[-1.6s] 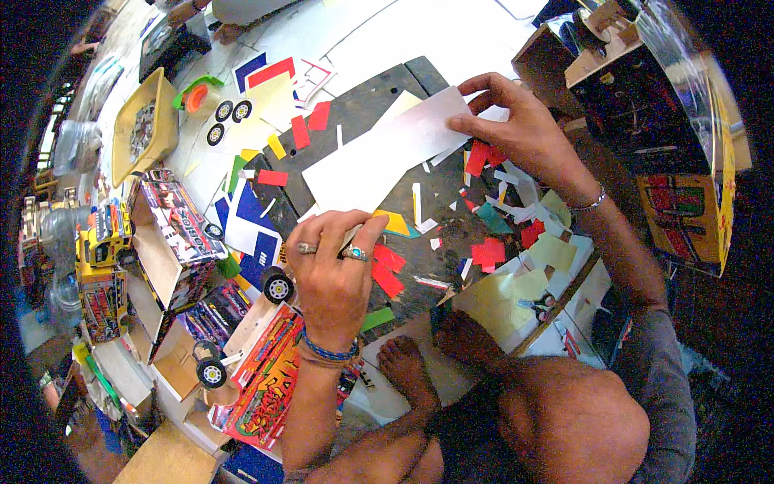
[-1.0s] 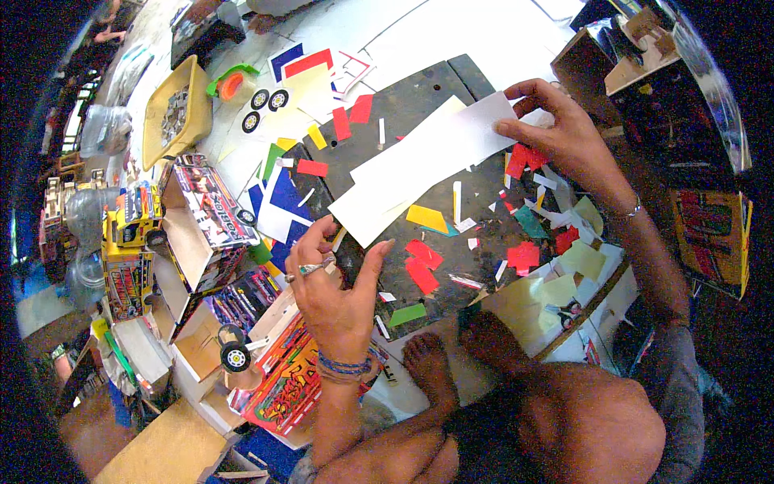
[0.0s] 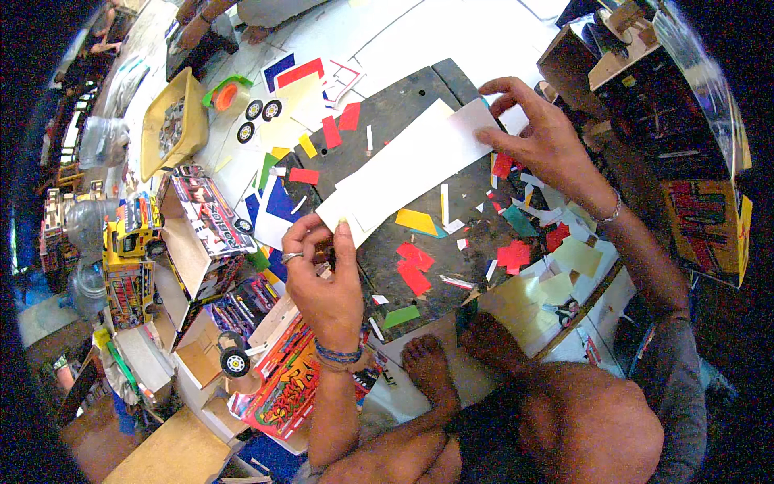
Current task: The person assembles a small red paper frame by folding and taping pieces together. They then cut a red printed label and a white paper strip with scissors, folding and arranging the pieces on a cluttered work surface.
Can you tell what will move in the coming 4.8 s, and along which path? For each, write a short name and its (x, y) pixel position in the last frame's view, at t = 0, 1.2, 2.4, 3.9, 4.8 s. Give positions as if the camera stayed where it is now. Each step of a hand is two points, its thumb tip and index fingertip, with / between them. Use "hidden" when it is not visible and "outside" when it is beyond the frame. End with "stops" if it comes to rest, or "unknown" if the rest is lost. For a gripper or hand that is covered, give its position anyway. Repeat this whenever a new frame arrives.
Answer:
white paper strip: (409, 169) (403, 160) (424, 148) stops
U-shaped wooden frame piece: hidden hidden hidden (606, 287) (542, 446)
left hand: (345, 224)/(319, 218) (379, 213)/(361, 188) (421, 216)/(366, 151) (551, 370)/(561, 331) (531, 458)/(569, 468)
right hand: (487, 134)/(485, 96) (480, 147)/(447, 141) (534, 103)/(518, 106) (611, 309)/(623, 302) (576, 440)/(575, 432)

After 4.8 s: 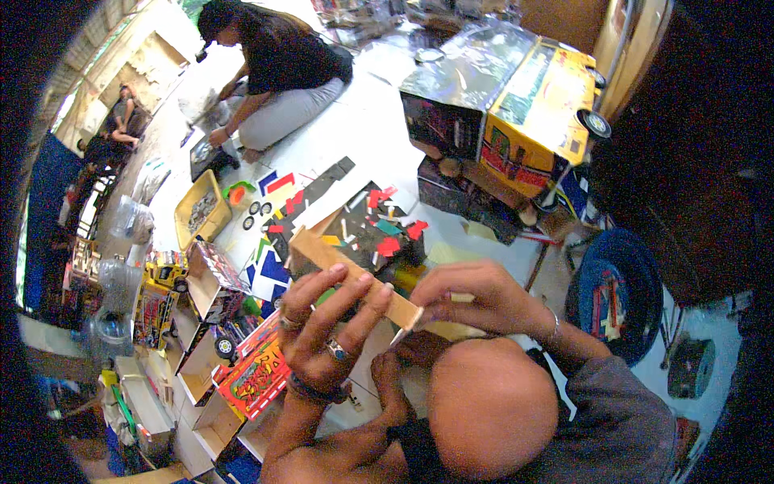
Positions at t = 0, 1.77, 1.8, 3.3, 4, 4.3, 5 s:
U-shaped wooden frame piece: (356, 280) (327, 286) stops
red utility knife: hidden (535, 330) (527, 323) (434, 333) (433, 335) (436, 339) (421, 332)
left hand: (370, 312)/(381, 293) (342, 293)/(318, 280) (340, 293)/(316, 280) (359, 308)/(358, 297) stops
right hand: (426, 317)/(418, 306) (524, 333)/(527, 323) (517, 328)/(519, 317) (437, 322)/(402, 296) (437, 316)/(397, 297) (442, 318)/(403, 299) (429, 315)/(393, 293)

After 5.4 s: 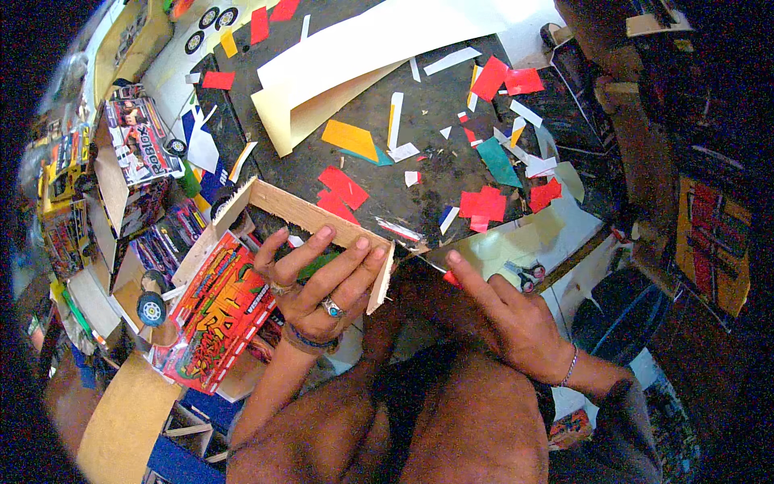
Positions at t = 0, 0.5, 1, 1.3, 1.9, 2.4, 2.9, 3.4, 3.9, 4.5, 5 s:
U-shaped wooden frame piece: (321, 220) (318, 219) (209, 318) (257, 396) (297, 358) (340, 348) (396, 278) (416, 286) stops
red utility knife: (449, 276) (443, 278) (495, 405) outside outside (438, 411) (491, 278) (448, 276) (460, 281) (448, 276) (461, 271)
left hand: (372, 269)/(379, 261) (373, 271)/(378, 262) (234, 343)/(229, 316) (145, 384)/(162, 374) (151, 330)/(201, 311) (241, 283)/(261, 234) (345, 257)/(340, 235) (355, 256)/(354, 248) (357, 258)/(354, 255) (358, 259)/(354, 261) (351, 256)/(347, 256)
right hand: (478, 316)/(451, 260) (476, 315)/(449, 259) (479, 296)/(498, 229) (450, 353)/(436, 316) (391, 410)/(381, 329) (397, 290)/(387, 261) (459, 266)/(458, 213) (469, 312)/(434, 252) (472, 313)/(426, 269) (474, 311)/(418, 281) (463, 298)/(410, 255)

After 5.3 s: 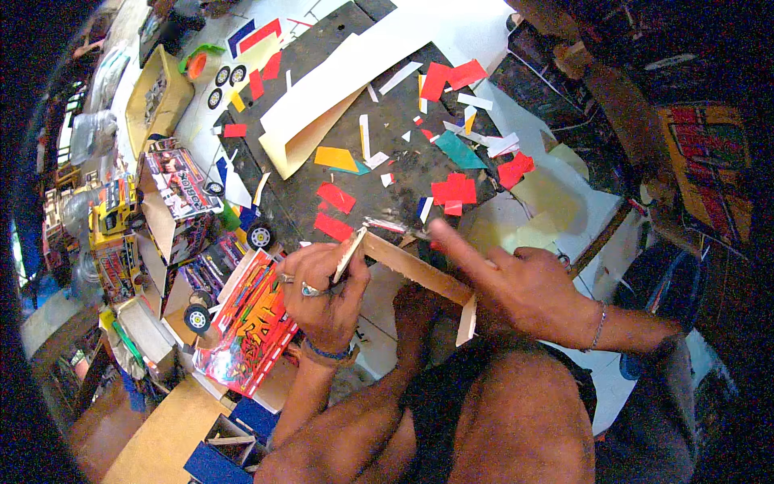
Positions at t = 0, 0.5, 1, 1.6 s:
U-shaped wooden frame piece: (415, 269) (421, 313) (385, 230) (411, 185)
red utility knife: (443, 249) (540, 269) (552, 318) (552, 318)
left hand: (355, 254)/(349, 247) (347, 287)/(342, 267) (313, 266)/(291, 255) (350, 200)/(340, 176)
right hand: (485, 287)/(442, 227) (535, 276)/(539, 250) (542, 253)/(547, 239) (426, 18)/(446, 33)

